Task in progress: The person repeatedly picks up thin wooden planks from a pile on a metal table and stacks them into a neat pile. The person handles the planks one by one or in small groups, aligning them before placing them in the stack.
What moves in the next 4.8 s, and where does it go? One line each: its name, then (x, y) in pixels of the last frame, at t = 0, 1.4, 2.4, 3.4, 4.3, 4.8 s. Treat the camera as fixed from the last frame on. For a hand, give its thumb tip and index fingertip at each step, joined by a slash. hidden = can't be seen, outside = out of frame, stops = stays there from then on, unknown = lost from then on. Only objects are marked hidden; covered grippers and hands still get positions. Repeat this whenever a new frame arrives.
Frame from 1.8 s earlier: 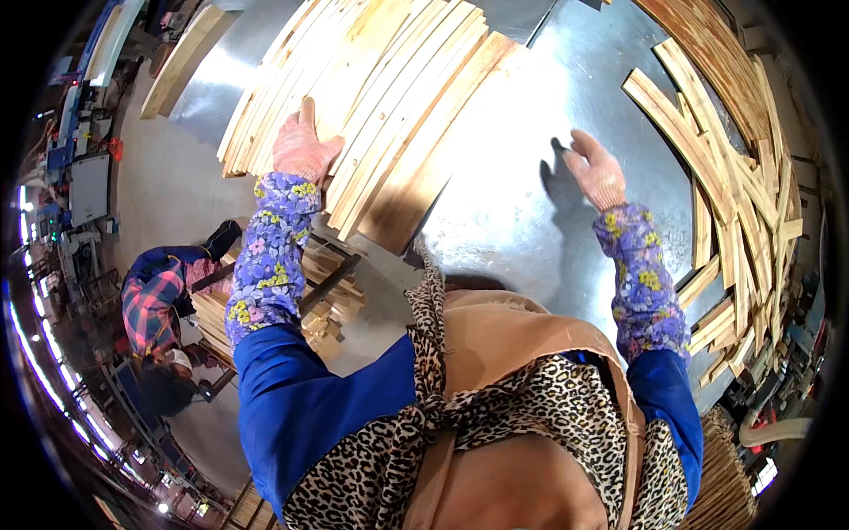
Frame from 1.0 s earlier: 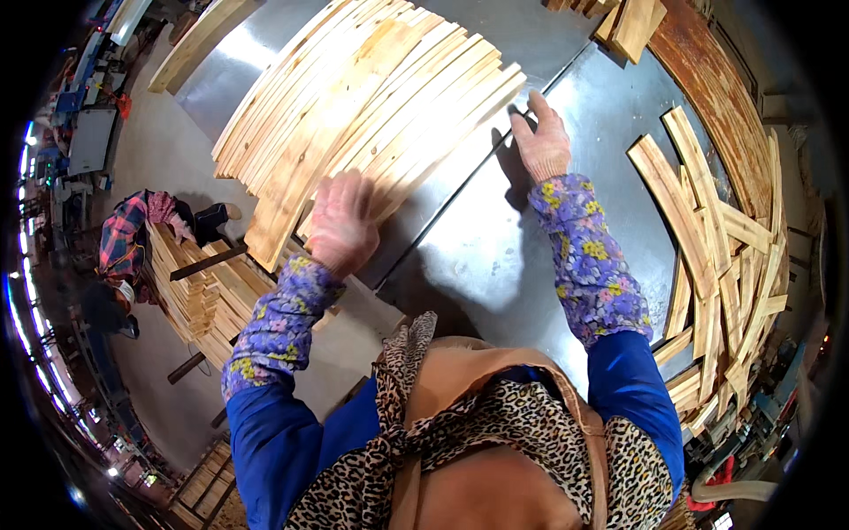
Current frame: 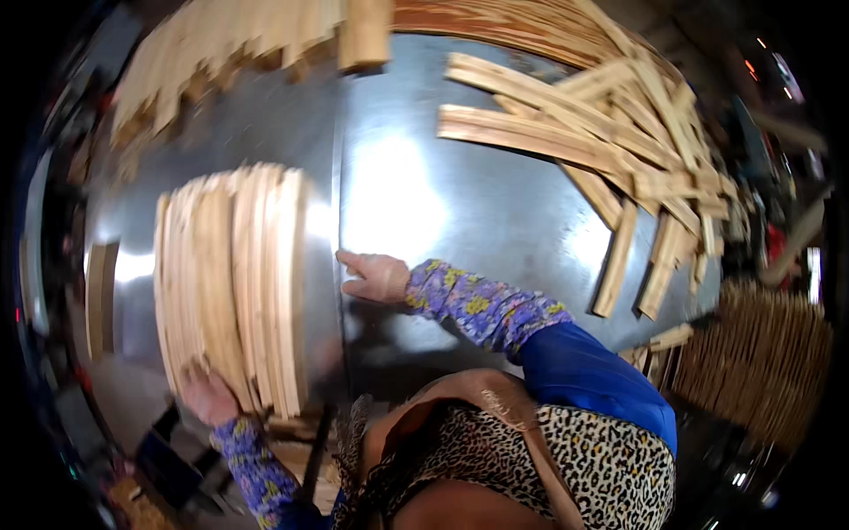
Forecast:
bundle of wooden planks: (531, 136) (501, 113) (413, 238) (308, 279) (291, 292) hidden
thin wooden plank: hidden (536, 191) (450, 236) (338, 274) (351, 282) (554, 146)
left hand: (210, 372)/(191, 359) (442, 178)/(428, 127) (397, 298)/(418, 293) (324, 370)/(302, 356) (228, 339)/(180, 323) (341, 234)/(313, 194)
right hand: (349, 285)/(342, 253) (584, 239)/(590, 204) (455, 247)/(438, 261) (321, 301)/(336, 289) (353, 296)/(356, 284) (512, 228)/(521, 218)

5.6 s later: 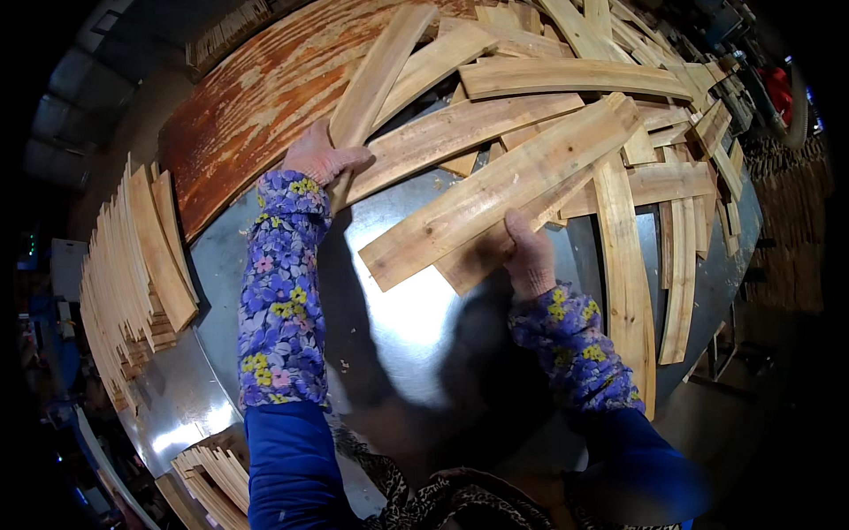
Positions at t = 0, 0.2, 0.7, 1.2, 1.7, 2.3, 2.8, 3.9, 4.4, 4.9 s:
thin wooden plank: (497, 189) (495, 226) (449, 430) (449, 438) hidden hidden hidden hidden hidden hidden
bundle of wooden planks: (378, 90) (377, 160) (361, 459) (386, 515) (400, 502) outside outside outside hidden hidden
bundle of wooden planks: hidden hidden hidden hidden hidden hidden hidden (620, 231) (539, 247) (468, 308)
thin wooden plank: hidden hidden hidden hidden hidden hidden hidden (554, 183) (508, 244) (435, 289)
left hand: (379, 162)/(347, 122) (385, 240)/(355, 199) (386, 460)/(410, 430) (392, 497)/(413, 473) (454, 498)/(402, 474) (399, 510)/(391, 476) (400, 526)/(403, 512) (591, 299)/(537, 272) (562, 281)/(543, 279) (517, 307)/(458, 333)
right hand: (519, 214)/(510, 199) (460, 241)/(464, 225) (452, 439)/(437, 422) (449, 438)/(449, 398) (411, 464)/(431, 414) (443, 467)/(415, 445) (378, 490)/(390, 479) (616, 385)/(640, 353) (626, 175)/(629, 119) (563, 297)/(564, 239)

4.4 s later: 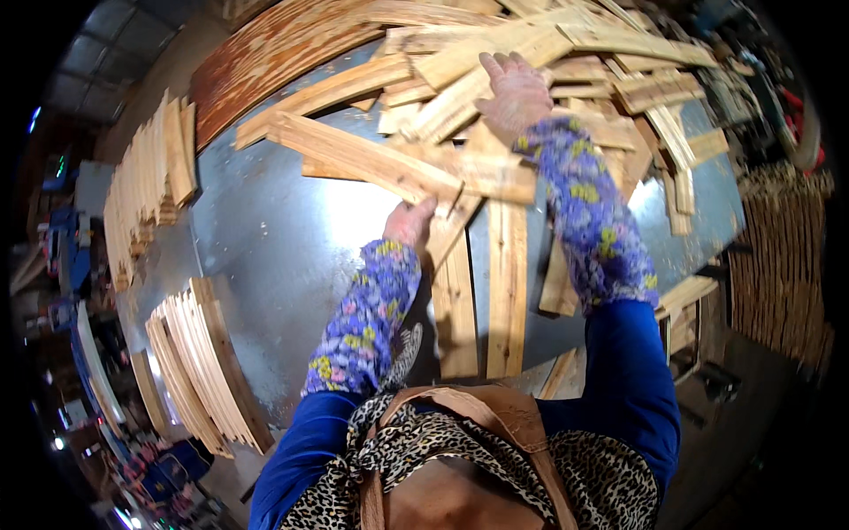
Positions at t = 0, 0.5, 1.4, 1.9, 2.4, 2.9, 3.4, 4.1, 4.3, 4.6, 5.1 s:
bundle of wooden planks: (411, 170) (351, 208) (331, 313) (326, 325) (306, 326) (253, 349) stops
thin wooden plank: (365, 156) (321, 185) (302, 290) (278, 319) (236, 351) (204, 372) stops
bundle of wooden planks: hidden hidden hidden hidden hidden hidden (429, 291) (403, 292) (351, 316) (327, 327) (289, 339)
thin wooden plank: hidden hidden hidden hidden hidden hidden (367, 125) (369, 170) (326, 193) (314, 170) (321, 310)
left hand: (430, 200)/(428, 202) (385, 212)/(355, 235) (330, 345)/(343, 333) (320, 372)/(316, 358) (271, 410)/(265, 402) (228, 426)/(231, 422) (379, 358)/(363, 338) (401, 350)/(383, 310) (351, 379)/(328, 348) (340, 395)/(313, 364) (303, 366)/(322, 337)
right hand: (479, 111)/(482, 64) (426, 211)/(440, 168) (333, 346)/(338, 332) (331, 324)/(319, 327) (290, 350)/(303, 344) (257, 383)/(272, 357) (443, 183)/(446, 137) (446, 209)/(450, 158) (369, 237)/(378, 181) (349, 221)/(358, 172) (334, 320)/(319, 317)

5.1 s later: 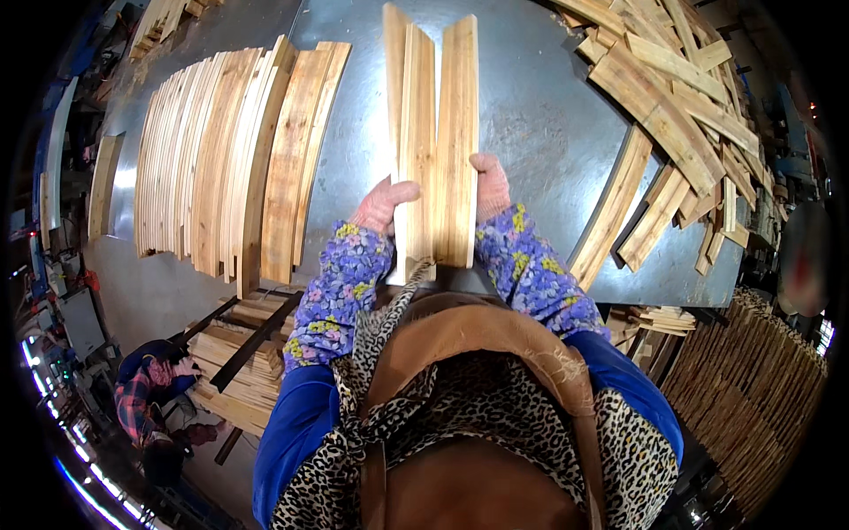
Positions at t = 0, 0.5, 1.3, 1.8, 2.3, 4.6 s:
bundle of wooden planks: (414, 146) (382, 148) (365, 139) (325, 160) (283, 172) hidden
wide wooden plank: hidden hidden hidden (237, 146) (207, 165) (207, 165)
left hand: (409, 186)/(431, 169) (382, 199)/(379, 198) (356, 229)/(333, 198) (252, 244)/(228, 213) (221, 208)/(202, 191) (410, 191)/(410, 165)
right hand: (476, 155)/(439, 147) (389, 171)/(413, 146) (355, 166)/(399, 138) (306, 192)/(343, 141) (428, 178)/(446, 147) (466, 136)/(459, 143)

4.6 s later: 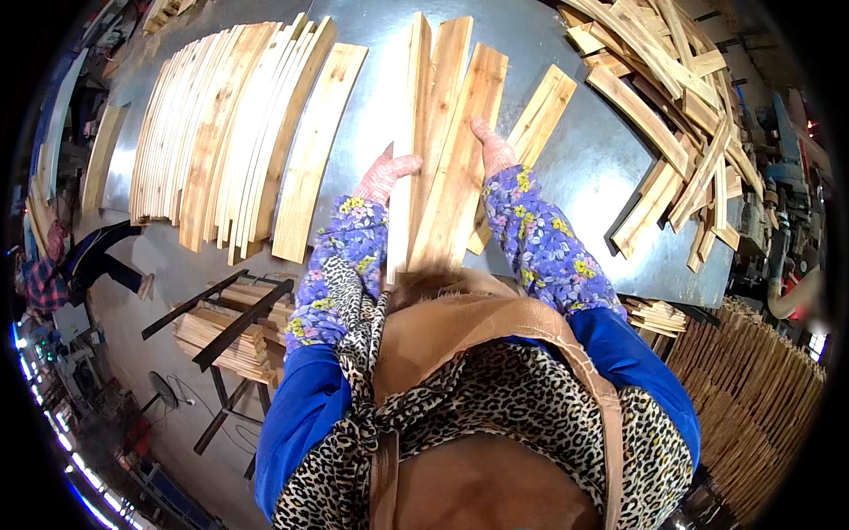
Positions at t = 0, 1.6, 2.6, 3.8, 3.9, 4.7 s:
bundle of wooden planks: (440, 148) (315, 121) (317, 124) hidden hidden hidden
thin wooden plank: (533, 132) (533, 132) (535, 131) (546, 167) stops
small bundle of wooden planks: hidden outside outside outside outside (407, 72)
thin wooden plank: hidden hidden (596, 29) outside outside (547, 54)
left hand: (418, 160)/(417, 140) (309, 222)/(293, 178) (508, 240)/(509, 194) outside outside (391, 134)/(417, 134)
right hand: (473, 117)/(465, 126) (343, 149)/(351, 137) (581, 83)/(616, 81) (612, 8)/outside outside (566, 71)/(540, 70)

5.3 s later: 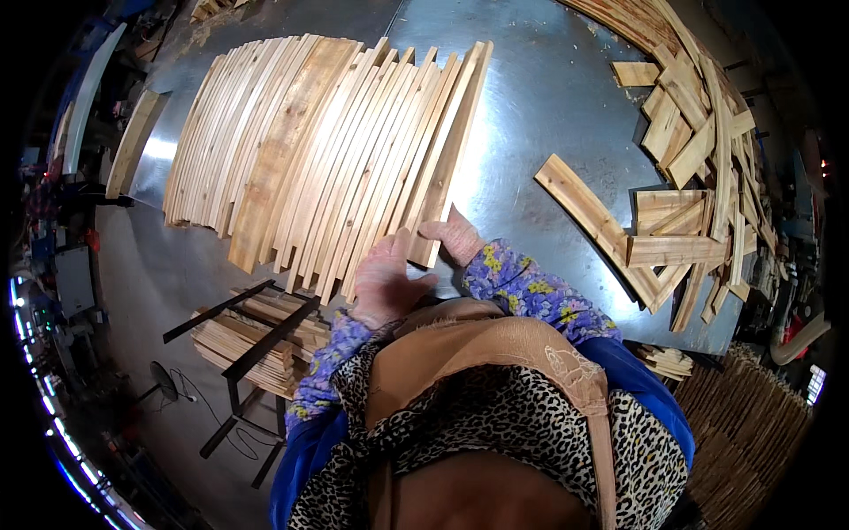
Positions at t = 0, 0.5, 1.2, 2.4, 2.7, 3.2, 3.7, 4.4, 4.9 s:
thin wooden plank: (597, 228) (597, 228) (597, 228) (585, 184) (592, 178) (453, 167) hidden hidden hidden
thin wooden plank: (454, 152) (481, 166) (423, 157) hidden hidden hidden hidden hidden hidden
wide wooden plank: hidden (423, 171) outside outside outside outside outside hidden hidden
thin wooden plank: hidden hidden (679, 138) (649, 151) (632, 185) (475, 159) hidden hidden hidden
thin wooden plank: (677, 250) (677, 250) (677, 250) (677, 250) (677, 250) (654, 268) (574, 192) (456, 170) hidden
dark-streaked wooden plank: hidden hidden hidden (683, 271) (683, 271) (683, 271) (683, 271) (706, 333) (650, 397)
left hand: (425, 273)/(403, 232) (367, 261)/(381, 227) outside (571, 204)/(562, 205) (585, 209)/(567, 201) (412, 239)/(392, 215) (542, 227)/(518, 212) (508, 211)/(507, 175) (655, 232)/(655, 198)
right hand: (422, 225)/(423, 196) (451, 234)/(464, 215) (500, 232)/(513, 207) (643, 228)/(661, 211) (607, 247)/(602, 230) (650, 277)/(654, 256) (645, 250)/(650, 232) (686, 357)/(681, 349) (638, 402)/(634, 398)

